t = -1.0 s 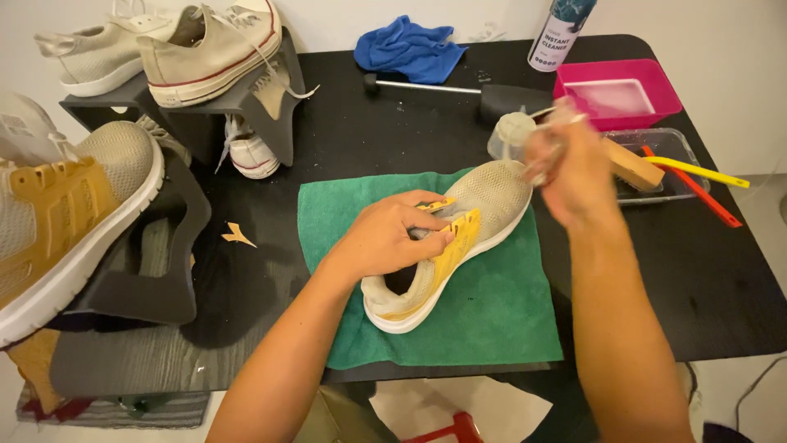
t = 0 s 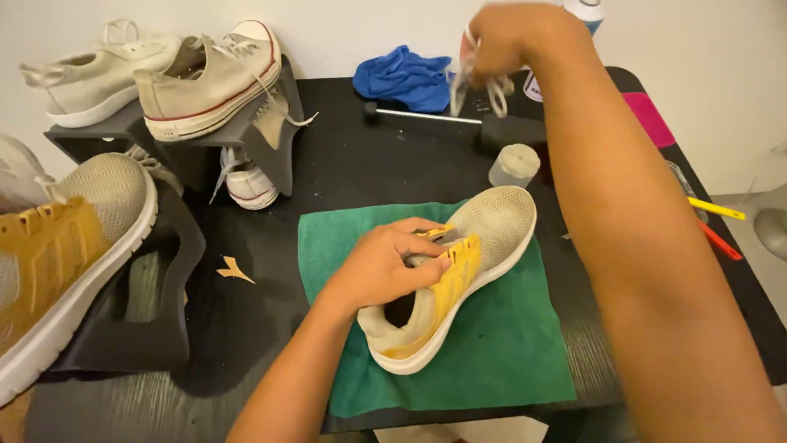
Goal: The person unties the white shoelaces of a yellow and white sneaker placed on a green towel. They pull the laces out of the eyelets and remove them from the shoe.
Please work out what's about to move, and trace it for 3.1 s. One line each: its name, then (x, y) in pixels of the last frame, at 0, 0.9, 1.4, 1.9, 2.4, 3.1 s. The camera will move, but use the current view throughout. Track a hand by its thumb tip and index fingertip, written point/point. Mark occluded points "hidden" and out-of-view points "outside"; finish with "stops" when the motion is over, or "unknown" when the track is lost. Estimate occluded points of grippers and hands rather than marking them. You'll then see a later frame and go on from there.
yellow and white sneaker: (453, 273) (452, 270) (415, 262) (408, 250) (427, 269) (435, 233)
left hand: (445, 262)/(450, 269) (442, 259)/(445, 264) (403, 225)/(400, 244) (383, 217)/(388, 223) (420, 300)/(438, 239) (393, 258)/(427, 244)
right hand: (485, 75)/(478, 69) (475, 39)/(485, 31) (473, 168)/(508, 128) (465, 201)/(469, 172) (474, 189)/(482, 177) (476, 220)/(476, 171)

